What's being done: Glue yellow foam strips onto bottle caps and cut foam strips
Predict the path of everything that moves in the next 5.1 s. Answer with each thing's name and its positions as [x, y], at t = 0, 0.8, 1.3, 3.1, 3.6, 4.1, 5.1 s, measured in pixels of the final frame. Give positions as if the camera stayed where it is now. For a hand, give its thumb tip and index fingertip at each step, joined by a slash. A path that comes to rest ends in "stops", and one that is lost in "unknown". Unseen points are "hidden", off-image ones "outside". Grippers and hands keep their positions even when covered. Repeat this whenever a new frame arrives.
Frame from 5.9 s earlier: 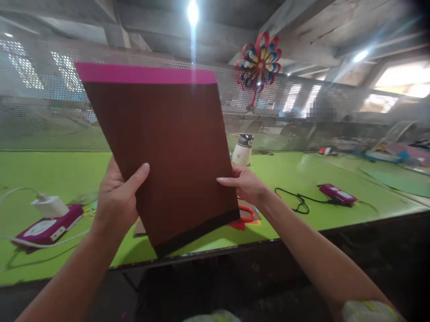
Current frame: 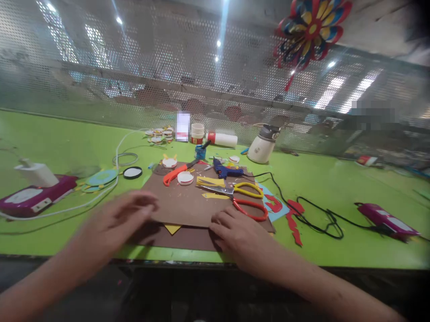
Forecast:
right hand: [218, 238]/[214, 239] [223, 168]/[226, 177] [231, 184]/[232, 189] [242, 201]/[235, 191] [238, 198]/[235, 189] [234, 184]/[233, 183] [219, 178]/[214, 170]

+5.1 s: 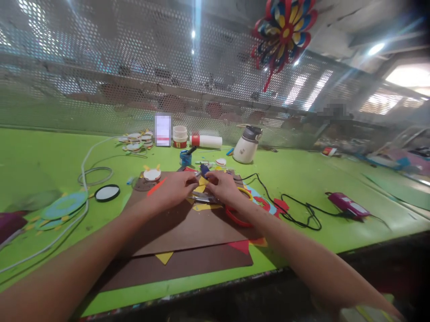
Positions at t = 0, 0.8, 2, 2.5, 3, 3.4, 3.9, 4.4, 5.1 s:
yellow foam piece: [202, 183] [210, 170] [198, 174] [206, 182] [217, 179] [222, 178] stops
flat yellow plastic tool: [206, 207] [206, 207] [206, 207] [206, 207] [206, 207] [203, 209] [202, 207] [205, 198] [195, 198]
left hand: [196, 184]/[197, 189] [190, 169]/[188, 171] [195, 176]/[189, 181] [194, 173]/[190, 171] [196, 182]/[194, 185] [191, 180]/[190, 181] [196, 185]/[195, 187] [202, 185]/[194, 192] [200, 189]/[197, 196]
right hand: [209, 186]/[203, 177] [222, 165]/[222, 162] [215, 173]/[215, 175] [220, 169]/[219, 172] [226, 185]/[216, 185] [217, 206]/[217, 209] [215, 208]/[217, 211] [214, 201]/[213, 206] [201, 193]/[209, 205]

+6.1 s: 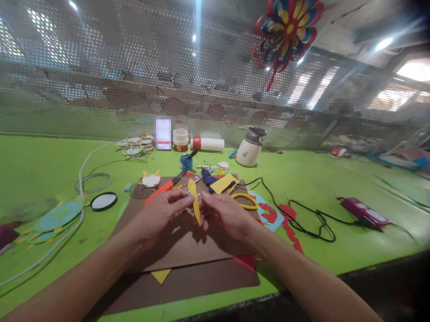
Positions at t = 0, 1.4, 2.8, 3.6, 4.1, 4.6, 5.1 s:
light brown work board: [188, 233] [188, 233] [188, 233] [188, 233] [188, 233] [180, 232] [177, 229]
flat yellow plastic tool: [195, 200] [191, 204] [154, 169] [182, 195] [184, 196] [158, 186] [38, 268]
left hand: [198, 199]/[194, 203] [195, 198]/[191, 204] [160, 173]/[155, 171] [191, 197]/[188, 196] [192, 200]/[189, 199] [167, 198]/[167, 195] [77, 268]/[77, 265]
right hand: [201, 192]/[195, 214] [187, 220]/[191, 225] [249, 162]/[250, 165] [269, 220]/[274, 221] [273, 221]/[270, 221] [238, 285]/[238, 284] [243, 262]/[239, 271]

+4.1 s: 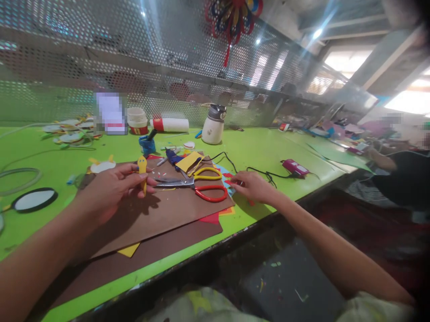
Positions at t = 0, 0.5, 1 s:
light brown work board: [155, 207] [144, 210] [138, 206]
flat yellow plastic tool: [143, 174] [106, 166] outside
left hand: [153, 177]/[151, 178] [121, 178]/[122, 176] [1, 272]/[5, 271]
right hand: [233, 185]/[231, 186] [204, 237]/[205, 237] [205, 218]/[203, 226]

